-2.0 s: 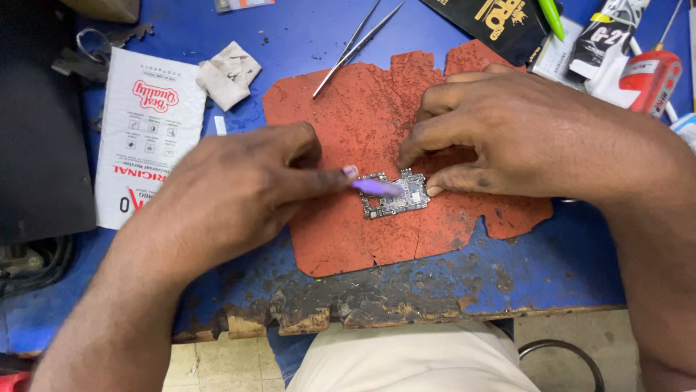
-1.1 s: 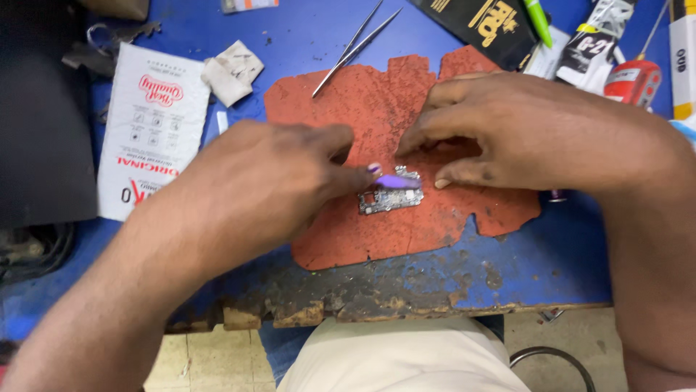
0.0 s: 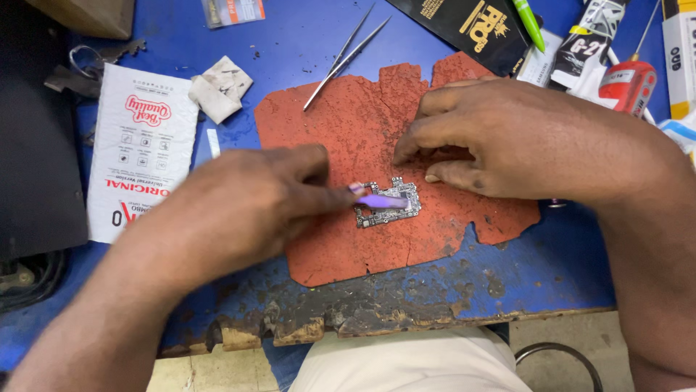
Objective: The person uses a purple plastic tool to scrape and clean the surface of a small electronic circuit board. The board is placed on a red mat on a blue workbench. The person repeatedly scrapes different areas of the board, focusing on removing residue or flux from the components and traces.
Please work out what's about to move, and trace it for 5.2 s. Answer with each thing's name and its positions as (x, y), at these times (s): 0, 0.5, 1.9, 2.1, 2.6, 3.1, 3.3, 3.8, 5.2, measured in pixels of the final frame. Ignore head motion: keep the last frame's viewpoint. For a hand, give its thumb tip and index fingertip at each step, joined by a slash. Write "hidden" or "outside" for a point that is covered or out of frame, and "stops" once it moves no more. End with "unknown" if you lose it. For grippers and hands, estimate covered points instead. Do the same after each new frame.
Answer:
purple plastic brush: (375, 201) (383, 204) (367, 187) (383, 193) (366, 188) (355, 187) (363, 191) (372, 203) (353, 207)
left hand: (316, 222)/(347, 202) (327, 217)/(361, 197) (310, 207)/(334, 187) (322, 211)/(356, 192) (313, 212)/(332, 191) (295, 198)/(328, 182) (305, 217)/(334, 192) (297, 215)/(338, 201) (283, 212)/(324, 202)
right hand: (434, 182)/(398, 150) (435, 183)/(401, 151) (418, 198)/(386, 174) stops

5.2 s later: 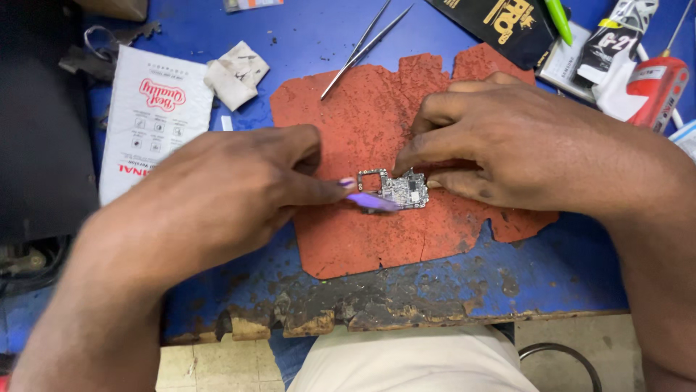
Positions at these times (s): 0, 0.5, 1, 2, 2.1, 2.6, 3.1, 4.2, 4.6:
purple plastic brush: (367, 200) (365, 197) (353, 208) (383, 199) (401, 200) (395, 182) (382, 177) (391, 197) (382, 194)
left hand: (296, 204)/(337, 195) (297, 208)/(339, 193) (280, 225)/(312, 210) (321, 222)/(347, 203) (342, 222)/(373, 199) (335, 206)/(362, 186) (335, 197)/(346, 181) (316, 214)/(356, 196) (331, 212)/(355, 189)
right hand: (437, 191)/(402, 170) (437, 188)/(409, 167) (434, 192)/(405, 166) (431, 190)/(404, 165) (438, 191)/(407, 167) (428, 185)/(394, 156) (433, 178)/(400, 145) stops

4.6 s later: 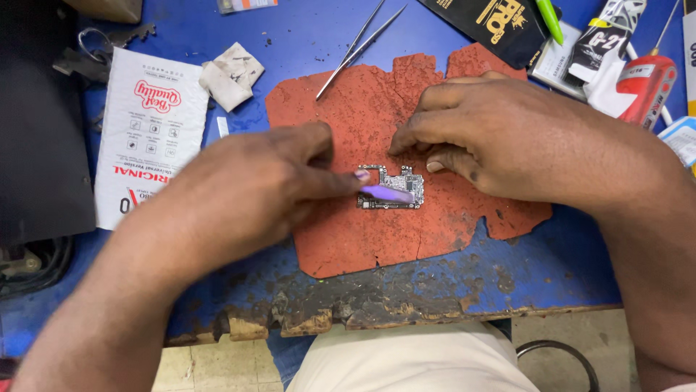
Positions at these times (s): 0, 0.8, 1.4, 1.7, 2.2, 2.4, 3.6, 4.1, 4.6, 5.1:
purple plastic brush: (380, 193) (381, 187) (374, 181) (376, 185) (376, 182) (379, 185) (388, 186) (389, 179) (382, 170) (399, 180)
left hand: (329, 211)/(352, 188) (317, 206)/(351, 188) (321, 201)/(348, 176) (326, 207)/(355, 180) (320, 198)/(351, 179) (328, 206)/(349, 182) (340, 209)/(359, 186) (331, 198)/(362, 175) (333, 185)/(353, 168) (335, 198)/(372, 179)
right hand: (428, 174)/(397, 146) (431, 168)/(398, 144) (517, 109)/(495, 78) (517, 103)/(493, 74) (486, 106)/(460, 84) (446, 149)/(420, 127) (458, 139)/(432, 106) stops

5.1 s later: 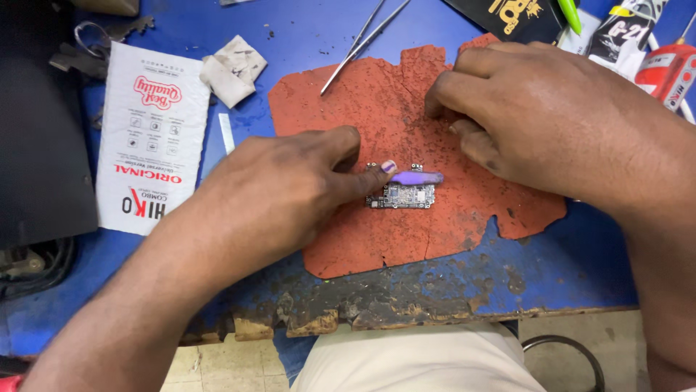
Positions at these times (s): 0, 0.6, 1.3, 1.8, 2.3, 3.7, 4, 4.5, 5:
purple plastic brush: (409, 177) (391, 185) (380, 191) (378, 189) (396, 197) (398, 173) (386, 162) (401, 177) (400, 175)
left hand: (342, 196)/(380, 176) (331, 199)/(360, 186) (326, 205)/(344, 186) (325, 199)/(336, 182) (346, 207)/(351, 198) (347, 190)/(355, 177) (327, 185)/(344, 162) (347, 193)/(363, 173) (347, 188)/(361, 171)

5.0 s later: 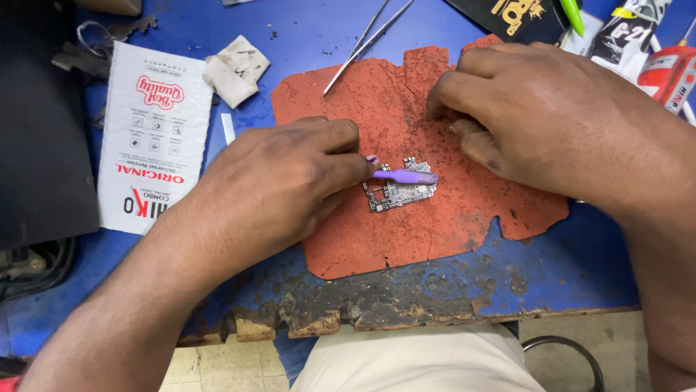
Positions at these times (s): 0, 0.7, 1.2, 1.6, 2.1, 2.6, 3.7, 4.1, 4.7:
purple plastic brush: (401, 176) (384, 183) (396, 190) (389, 195) (388, 193) (395, 187) (386, 173) (402, 178) (405, 177)
left hand: (348, 190)/(363, 172) (331, 194)/(344, 178) (345, 197)/(357, 183) (338, 204)/(353, 185) (342, 195)/(348, 181) (347, 195)/(359, 176) (333, 189)/(341, 176) (332, 190)/(359, 175) (340, 192)/(363, 177)
right hand: (463, 136)/(448, 103) (462, 132)/(449, 100) (464, 133)/(450, 103) (464, 132)/(451, 101) (465, 134)/(451, 101) (452, 152)/(413, 125) (450, 183)/(422, 156) stops

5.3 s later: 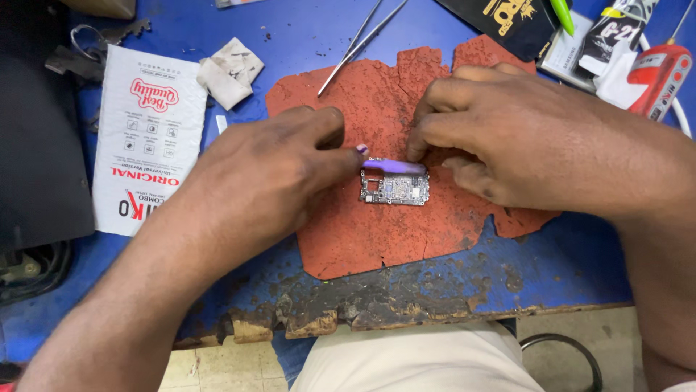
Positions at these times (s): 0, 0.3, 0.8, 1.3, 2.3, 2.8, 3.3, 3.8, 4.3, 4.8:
purple plastic brush: (388, 167) (378, 167) (405, 185) (374, 178) (369, 181) (394, 197) (370, 188) (390, 195) (376, 188) (377, 181)
left hand: (330, 178)/(350, 164) (322, 178)/(342, 162) (335, 198)/(357, 186) (322, 183)/(344, 167) (314, 189)/(334, 176) (319, 207)/(350, 198) (312, 195)/(332, 183) (328, 207)/(346, 197) (321, 200)/(340, 181) (320, 195)/(336, 175)

